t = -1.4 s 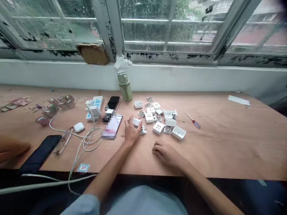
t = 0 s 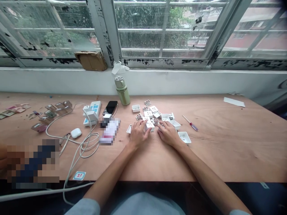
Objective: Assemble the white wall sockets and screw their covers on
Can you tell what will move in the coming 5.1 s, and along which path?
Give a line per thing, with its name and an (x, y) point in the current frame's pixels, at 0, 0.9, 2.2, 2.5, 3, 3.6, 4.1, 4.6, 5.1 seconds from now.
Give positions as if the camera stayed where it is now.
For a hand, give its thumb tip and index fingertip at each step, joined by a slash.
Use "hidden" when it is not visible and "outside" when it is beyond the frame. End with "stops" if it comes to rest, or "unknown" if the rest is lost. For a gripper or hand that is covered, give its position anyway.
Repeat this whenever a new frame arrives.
screwdriver with red and blue handle: (191, 124) (191, 124) (191, 124) (191, 124) (188, 121) (187, 119) (159, 130) (160, 127) (160, 123)
white socket cover: (150, 125) (159, 131) (162, 127) (165, 127) (174, 122) stops
white socket cover: (184, 138) (189, 139) (190, 141) stops
white socket cover: (175, 124) (181, 123) stops
left hand: (150, 128)/(148, 120) (151, 136)/(149, 129) (148, 124)/(150, 121) (150, 124)/(151, 121) (151, 125)/(152, 122) (154, 124)/(154, 122) (155, 122)/(156, 120) (156, 124)/(155, 123) (153, 126)/(153, 121)
right hand: (160, 130)/(157, 126) (158, 137)/(159, 129) (161, 128)/(159, 121) (163, 124)/(164, 118) (191, 123)/(190, 122) (188, 119)/(186, 118) (158, 124)/(157, 123) (164, 123)/(161, 122) (160, 125)/(155, 120)

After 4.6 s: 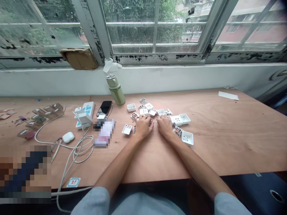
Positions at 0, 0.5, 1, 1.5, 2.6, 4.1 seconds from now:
screwdriver with red and blue handle: (156, 125) (156, 122) (156, 118) (159, 119) stops
white socket cover: hidden hidden (142, 117) (141, 116) (143, 116) (154, 120)
socket base with metal terminals: (152, 122) (150, 122) (151, 124) (154, 128) stops
left hand: (152, 122)/(151, 122) (150, 125)/(149, 120) (144, 125)/(145, 119) (144, 122)/(144, 118) (146, 119)/(140, 111) (152, 129)/(153, 122)
right hand: (160, 121)/(158, 121) (156, 123)/(151, 119) (152, 126)/(150, 121) (156, 131)/(152, 127) (159, 124)/(156, 122) (156, 124)/(156, 121)

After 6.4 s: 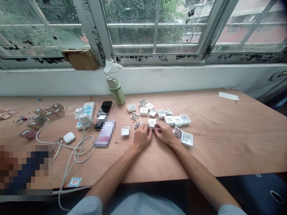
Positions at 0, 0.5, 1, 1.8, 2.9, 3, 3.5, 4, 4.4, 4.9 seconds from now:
right hand: (156, 129)/(154, 127) (156, 129)/(154, 128) (156, 129)/(155, 130) (156, 130)/(154, 130) (157, 127)/(154, 125) (157, 127)/(154, 125) (157, 127)/(154, 126) (159, 121)/(158, 122) (158, 119)/(156, 120) (157, 121)/(154, 120)

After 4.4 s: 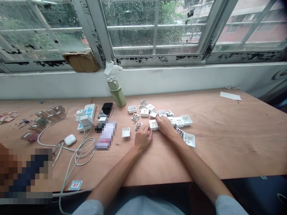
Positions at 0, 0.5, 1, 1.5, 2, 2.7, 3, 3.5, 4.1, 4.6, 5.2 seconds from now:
left hand: (151, 130)/(151, 131) (150, 129)/(151, 130) (151, 130)/(152, 130) (150, 130)/(152, 128) (150, 130)/(152, 128) (150, 130)/(153, 127) (151, 130)/(154, 126) (152, 131)/(156, 126) stops
right hand: (159, 121)/(157, 121) (158, 122)/(155, 122) (159, 122)/(156, 121) (160, 122)/(156, 120) (156, 122)/(154, 119) (154, 123)/(152, 122) (156, 123)/(153, 123) (157, 125)/(155, 126) (157, 128)/(155, 127) (156, 128)/(155, 129) (155, 129)/(154, 130)

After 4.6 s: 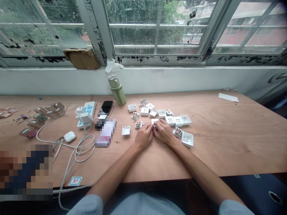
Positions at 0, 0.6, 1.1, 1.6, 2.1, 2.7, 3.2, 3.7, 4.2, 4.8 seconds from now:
screwdriver with red and blue handle: hidden hidden hidden hidden hidden hidden hidden (154, 127) (158, 122) (163, 116)
left hand: (152, 130)/(155, 125) (152, 130)/(156, 125) (151, 130)/(155, 125) (151, 130)/(155, 125) (151, 129)/(155, 125) (150, 128)/(152, 120) (149, 128)/(152, 123) (148, 126)/(150, 122) (151, 126)/(151, 121) (151, 128)/(154, 125)
right hand: (155, 127)/(154, 128) (155, 127)/(154, 128) (155, 128)/(153, 128) (162, 124)/(160, 124) (162, 125)/(160, 126) (158, 126)/(155, 125) (153, 129)/(152, 130) (152, 129)/(153, 128) (158, 124)/(159, 119) (162, 116)/(164, 107)

